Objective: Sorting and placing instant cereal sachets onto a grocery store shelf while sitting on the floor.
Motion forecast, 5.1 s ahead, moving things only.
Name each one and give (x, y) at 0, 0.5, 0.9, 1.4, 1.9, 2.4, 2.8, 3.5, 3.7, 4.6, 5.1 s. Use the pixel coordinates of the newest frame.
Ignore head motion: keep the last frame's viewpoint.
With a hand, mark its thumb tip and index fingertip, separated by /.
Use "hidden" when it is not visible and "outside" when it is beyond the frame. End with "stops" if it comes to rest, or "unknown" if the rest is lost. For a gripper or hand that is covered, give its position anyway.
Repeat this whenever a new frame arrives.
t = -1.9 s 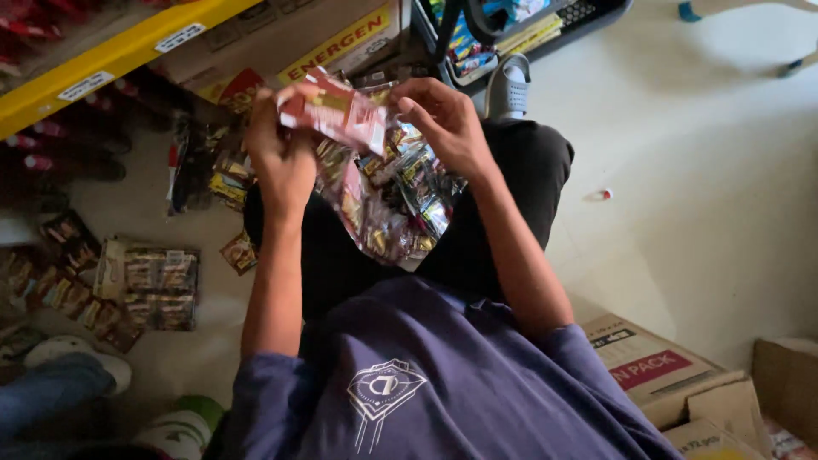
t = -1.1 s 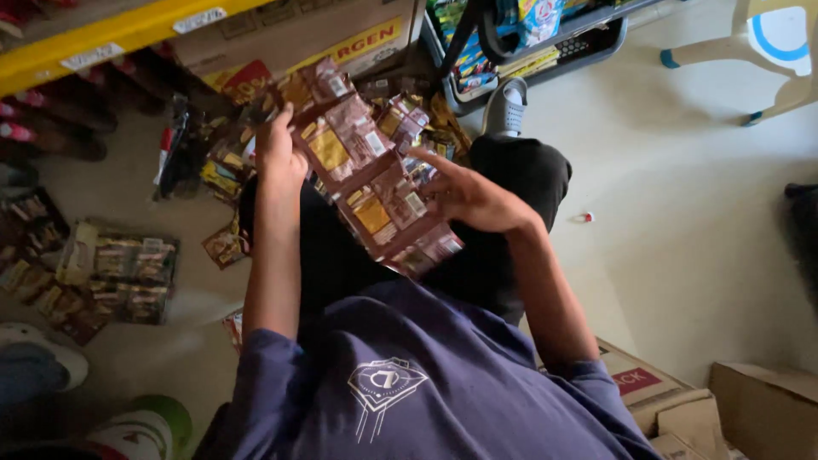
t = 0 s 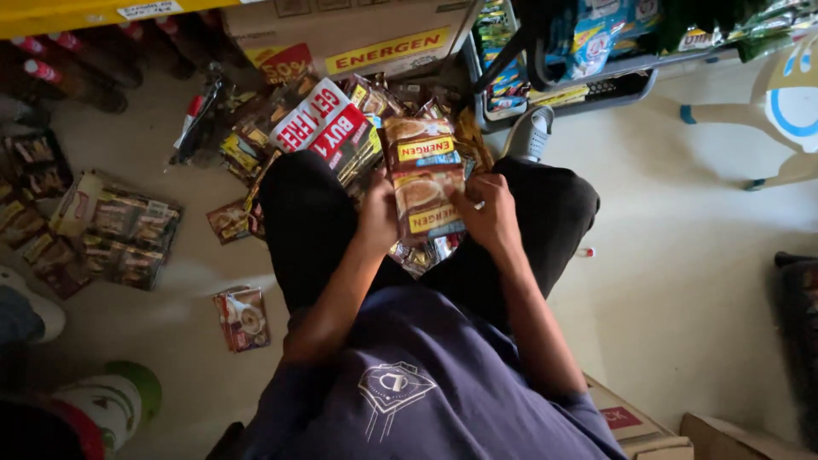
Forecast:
brown Energen cereal sachet strip: (426, 179) (434, 208) (450, 181) (582, 139) (540, 243) (448, 154) (460, 166) (491, 164) (494, 166) (493, 177) (475, 204)
left hand: (395, 175)/(410, 158) (414, 211)/(404, 174) (421, 199)/(417, 160) (401, 158)/(426, 152) (426, 151)/(441, 153) (421, 154)/(421, 128) (427, 174)/(437, 115) (485, 188)/(486, 150) (453, 165)/(465, 134) (436, 195)/(458, 146) (466, 218)/(474, 179)
right hand: (455, 189)/(469, 194) (453, 172)/(446, 164) (445, 182)/(466, 137) (587, 170)/(634, 98) (588, 291)/(581, 223) (481, 233)/(500, 181) (477, 230)/(494, 188) (496, 178)/(521, 131) (501, 189)/(515, 144) (514, 185)/(526, 141) (479, 195)/(515, 124)

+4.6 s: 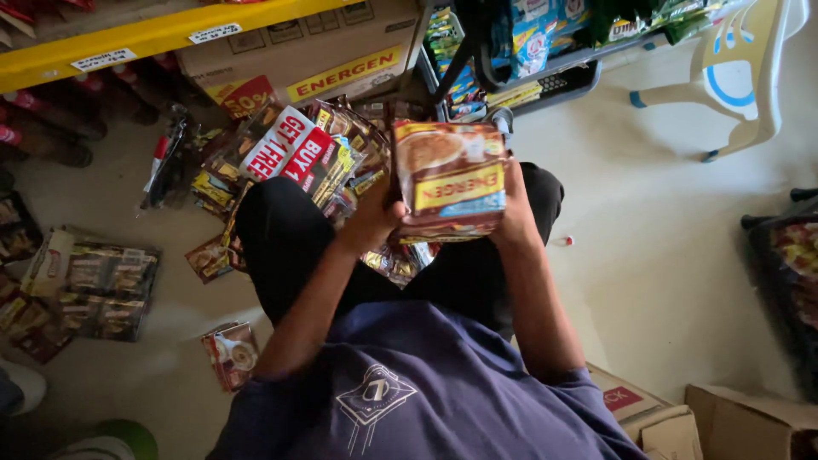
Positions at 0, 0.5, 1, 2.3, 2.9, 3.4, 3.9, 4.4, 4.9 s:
brown Energen cereal sachet strip: (449, 180) (438, 208) (448, 187) (449, 215) (446, 179) (426, 156) (430, 38) hidden outside
left hand: (396, 206)/(413, 156) (430, 223)/(433, 185) (429, 222)/(438, 212) (415, 274)/(418, 231) (389, 212)/(382, 204) (372, 181)/(363, 166) (366, 125)/(339, 59) unknown
right hand: (468, 185)/(474, 143) (437, 200)/(460, 128) (457, 163)/(488, 124) (487, 176)/(487, 153) (483, 178)/(497, 141) (437, 177)/(462, 133) (456, 54)/outside unknown

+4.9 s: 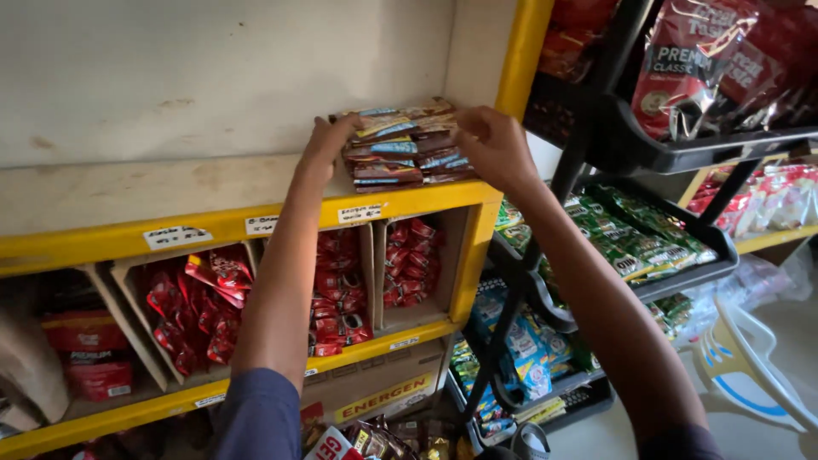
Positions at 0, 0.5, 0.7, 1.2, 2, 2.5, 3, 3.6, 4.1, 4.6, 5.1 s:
brown Energen cereal sachet strip: hidden hidden hidden hidden (438, 456) (438, 456) (431, 455) (418, 423) (402, 437) outside outside
left hand: (362, 119)/(343, 122) (340, 119)/(325, 116) (351, 239)/(333, 216) (373, 439)/(366, 442) (430, 450)/(425, 436) (426, 459)/(422, 459) outside (416, 435)/(407, 417) (400, 442)/(392, 424) (395, 459)/(377, 435) outside
right hand: (457, 132)/(460, 120) (519, 298)/(510, 270) (532, 370)/(521, 345) (514, 383)/(502, 382) (473, 434)/(477, 415) (469, 423)/(470, 398) (464, 423)/(467, 399) (451, 432)/(448, 406) outside/(454, 459) outside outside

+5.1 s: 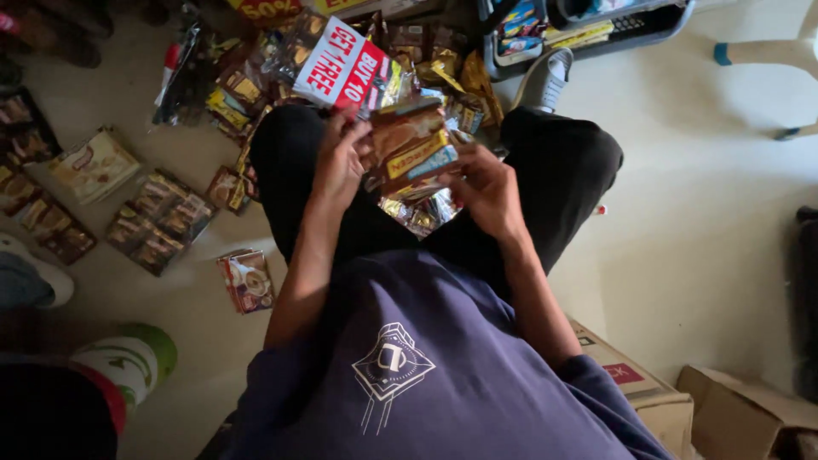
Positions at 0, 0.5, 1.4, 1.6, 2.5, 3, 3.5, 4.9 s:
brown Energen cereal sachet strip: (409, 147) (441, 169) (439, 144) (435, 127) (434, 142) (347, 57) (357, 84) (415, 163)
left hand: (360, 126)/(354, 107) (441, 194)/(435, 154) (423, 197)/(397, 141) (394, 197)/(375, 167) (405, 112)/(400, 83) (274, 56)/(237, 22) (294, 96)/(310, 80) (388, 137)/(383, 112)
right hand: (445, 180)/(445, 165) (471, 177)/(481, 166) (475, 163)/(486, 146) (472, 170)/(477, 155) (480, 232)/(480, 207) (425, 68)/(438, 54) (419, 73)/(426, 56) (465, 201)/(459, 199)

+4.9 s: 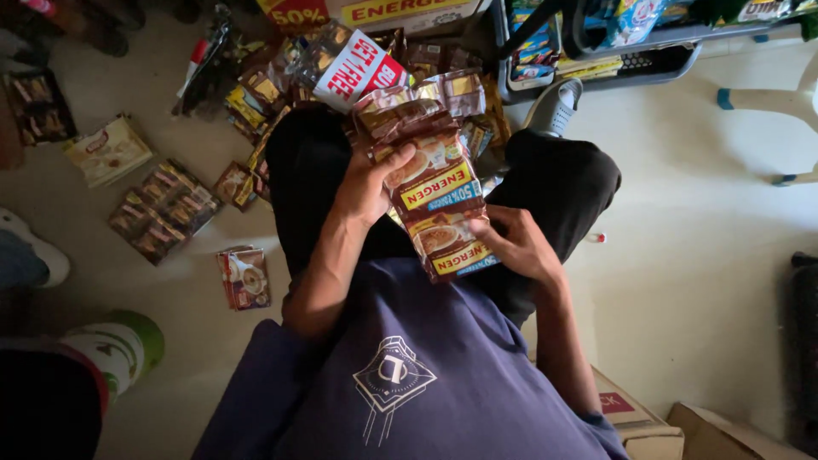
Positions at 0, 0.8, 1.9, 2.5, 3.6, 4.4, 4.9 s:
brown Energen cereal sachet strip: (432, 179) (436, 238) (451, 202) (468, 189) (441, 185) (492, 180) (519, 184)
left hand: (409, 152)/(405, 127) (415, 184)/(427, 190) (412, 126)/(458, 139) (423, 127)/(451, 122) (425, 167)/(428, 127) (449, 259)/(413, 233) (479, 235)/(452, 222)
right hand: (477, 221)/(471, 219) (450, 263)/(439, 233) (472, 217)/(461, 218) (494, 195)/(477, 199) (475, 204)/(464, 190) (477, 198)/(463, 205) (537, 184)/(527, 169)

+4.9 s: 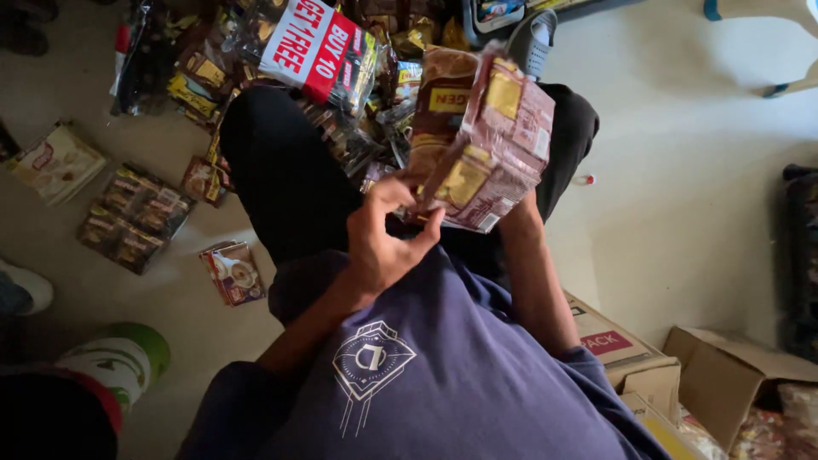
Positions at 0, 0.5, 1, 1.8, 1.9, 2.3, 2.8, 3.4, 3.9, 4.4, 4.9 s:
brown Energen cereal sachet strip: (483, 147) (503, 126) (538, 69) (481, 158) (484, 157) (475, 154) (566, 77) (478, 119) (439, 158) (410, 141) (409, 166)
left hand: (442, 211)/(411, 201) (458, 234)/(462, 199) (362, 201)/(381, 190) (396, 133)/(421, 109) (398, 132)/(423, 102) (389, 116)/(425, 108) (409, 176)/(382, 120) (440, 192)/(427, 93) (401, 144)/(406, 127) (386, 144)/(389, 124) (348, 142)/(367, 136)
right hand: (506, 143)/(494, 128) (534, 108)/(536, 84) (634, 52)/(589, 10) (530, 174)/(518, 137) (533, 159)/(522, 123) (551, 134)/(529, 105) (635, 90)/(631, 56) (496, 102)/(491, 74) (475, 128)/(454, 121) (417, 152)/(432, 99) (439, 154)/(390, 155)

